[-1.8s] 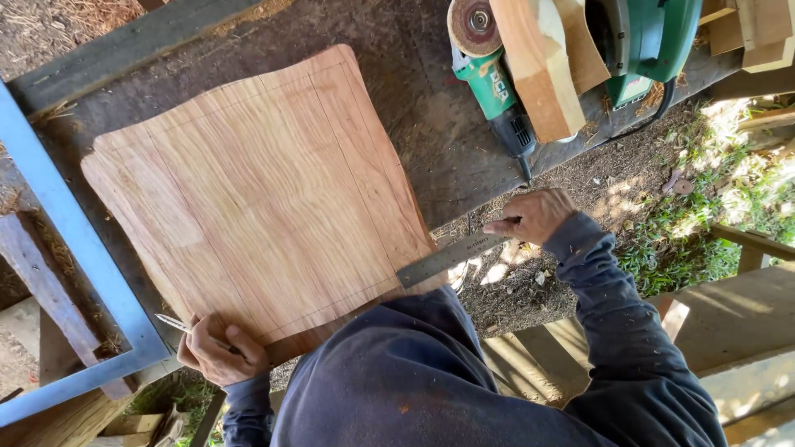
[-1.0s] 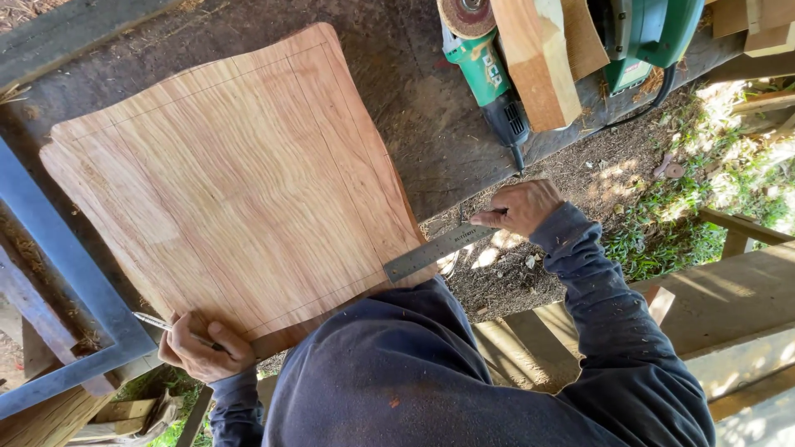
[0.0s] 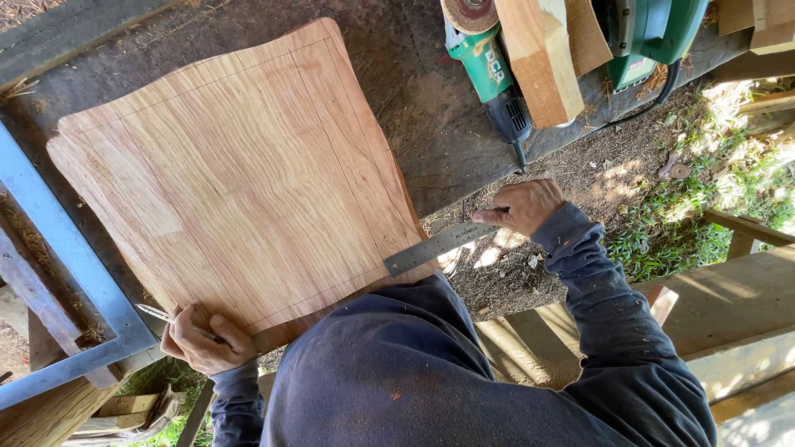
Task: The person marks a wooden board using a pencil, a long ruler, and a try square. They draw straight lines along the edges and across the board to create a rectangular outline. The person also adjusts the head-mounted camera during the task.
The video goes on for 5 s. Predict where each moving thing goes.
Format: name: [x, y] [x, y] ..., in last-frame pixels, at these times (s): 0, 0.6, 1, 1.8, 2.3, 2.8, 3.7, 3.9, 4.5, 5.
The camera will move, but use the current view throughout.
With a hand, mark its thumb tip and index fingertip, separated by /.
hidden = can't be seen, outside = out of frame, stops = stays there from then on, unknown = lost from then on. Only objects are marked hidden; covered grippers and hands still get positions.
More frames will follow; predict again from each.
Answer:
small metal try square: [456, 237] [457, 239] [425, 223] [357, 261] [342, 283] [343, 270] [349, 269] [340, 274] [346, 276] [344, 281]
white pen with black end: [168, 319] [169, 316] [154, 324] [96, 374] [233, 342] [217, 345] [215, 350] [213, 356] [218, 358] [224, 359]
left hand: [213, 314]/[191, 308] [210, 313]/[189, 306] [199, 320]/[175, 311] [151, 367]/[128, 363] [251, 354]/[248, 343] [251, 357]/[235, 345] [247, 359]/[235, 351] [243, 362]/[235, 353] [247, 363]/[236, 358] [253, 363]/[239, 358]
right hand: [478, 222]/[506, 216] [481, 222]/[502, 219] [454, 247]/[455, 231] [393, 267]/[362, 237] [397, 295]/[419, 267] [396, 283]/[395, 277] [400, 281]/[400, 275] [398, 280]/[399, 280] [398, 288]/[400, 286] [397, 291]/[396, 290]

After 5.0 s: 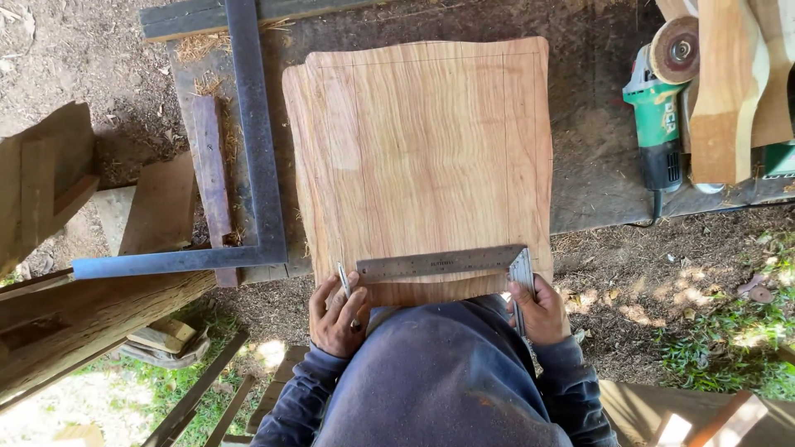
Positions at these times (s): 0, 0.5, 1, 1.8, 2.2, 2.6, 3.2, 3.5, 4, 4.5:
left hand: [366, 302]/[362, 292] [369, 302]/[364, 289] [366, 295]/[365, 284] [364, 297]/[364, 283] [364, 299]/[362, 284] [360, 298]/[360, 286] [362, 303]/[358, 288] [357, 303]/[355, 286] [372, 287]/[363, 273] [376, 285]/[367, 272]

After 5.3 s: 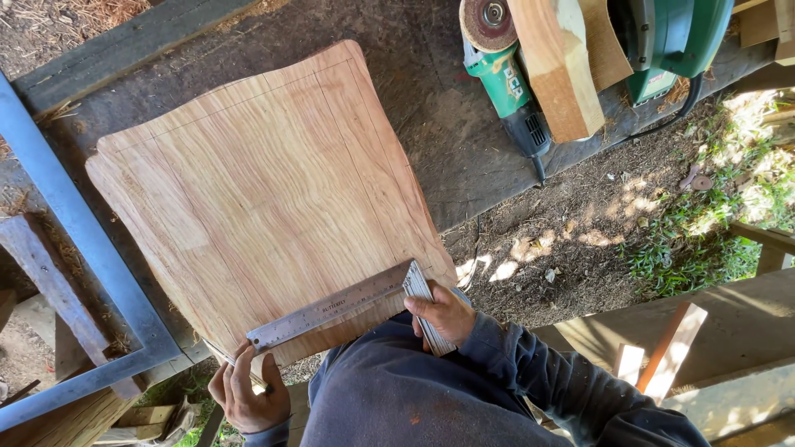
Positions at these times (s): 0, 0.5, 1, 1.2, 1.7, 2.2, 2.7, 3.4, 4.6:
small metal try square: [355, 298] [353, 299] [361, 287] [364, 291] [368, 290] [370, 290] [374, 287] [372, 288] [364, 297]
white pen with black end: [232, 363] [230, 364] [219, 347] [170, 381] [209, 381] [214, 384] [218, 386] [219, 404] [249, 372]
left hand: [265, 353]/[250, 347] [263, 355]/[248, 349] [245, 358]/[236, 345] [199, 394]/[186, 368] [219, 383]/[221, 366] [229, 380]/[221, 369] [230, 382]/[224, 370] [226, 372]/[218, 368] [285, 333]/[278, 327]
right hand: [410, 297]/[409, 295] [409, 298]/[407, 294] [411, 296]/[414, 301] [414, 296]/[415, 303] [419, 296]/[418, 302] [422, 295]/[419, 305] [426, 293]/[429, 306] [421, 294]/[424, 301] [410, 307]/[413, 301]

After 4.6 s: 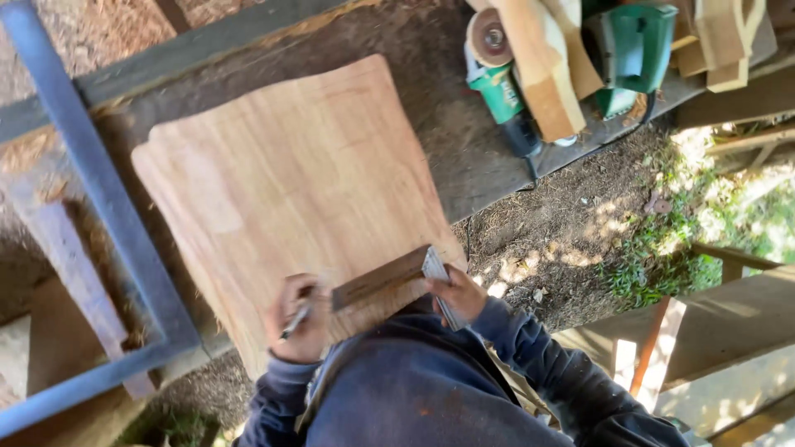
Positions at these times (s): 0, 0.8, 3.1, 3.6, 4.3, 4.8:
small metal try square: [385, 277] [417, 270] [265, 236] [239, 234] [222, 225] [218, 213]
white pen with black end: [294, 323] [436, 227] [237, 294] [230, 302] [222, 287] [220, 278]
left hand: [326, 288]/[319, 282] [445, 236]/[432, 234] [261, 278]/[227, 272] [246, 279]/[208, 281] [239, 264]/[204, 273] [236, 257]/[202, 264]
right hand: [429, 281]/[430, 280] [416, 287]/[422, 286] outside [434, 226]/[440, 212] [418, 278]/[440, 214] [419, 276]/[441, 219]

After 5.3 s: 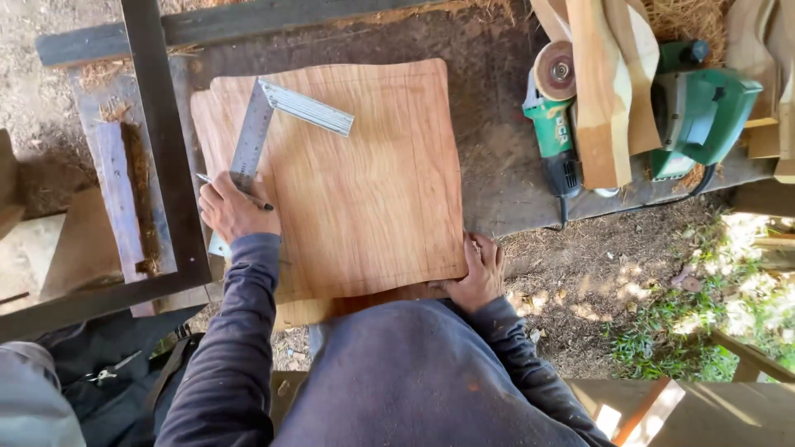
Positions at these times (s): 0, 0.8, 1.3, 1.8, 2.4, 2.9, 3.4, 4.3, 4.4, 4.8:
small metal try square: [252, 130] [254, 124] [230, 126] [211, 128] [216, 126] [221, 122] [238, 121] [249, 135] stops
white pen with black end: [236, 191] [238, 179] [230, 184] [225, 188] [227, 189] [233, 183] [237, 179] [302, 189] [310, 193] [310, 193]
left hand: [261, 179]/[231, 176] [261, 170]/[228, 167] [251, 167]/[219, 170] [236, 169]/[208, 178] [239, 168]/[214, 178] [240, 166]/[220, 176] [249, 168]/[228, 173] [299, 200]/[304, 174] [309, 216]/[318, 180] [267, 354]/[317, 325]
right hand: [428, 285]/[466, 232] [391, 220]/[417, 162] [405, 199]/[446, 150] [432, 185]/[466, 150] [447, 177]/[462, 154] [446, 177]/[465, 153] [449, 179]/[469, 155] [739, 342]/[665, 320] [761, 354]/[693, 329] [642, 345]/[619, 330]

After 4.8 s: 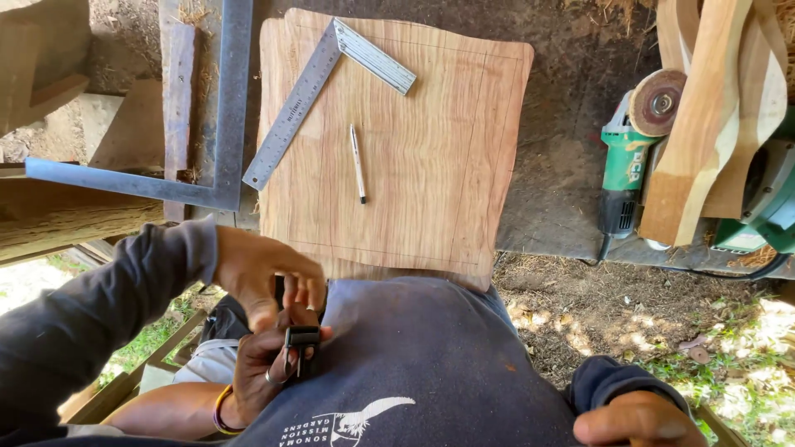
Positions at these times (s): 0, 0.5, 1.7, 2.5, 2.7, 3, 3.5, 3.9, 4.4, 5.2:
left hand: [264, 334]/[322, 309] [272, 405]/[307, 394] [408, 439]/[397, 401] outside/[398, 426] outside/[391, 414] outside/[386, 413] outside/[390, 419] outside/[391, 424] outside/[398, 439] [385, 421]/[351, 413]
right hand: outside [583, 432]/[593, 432] outside outside outside outside outside outside outside outside

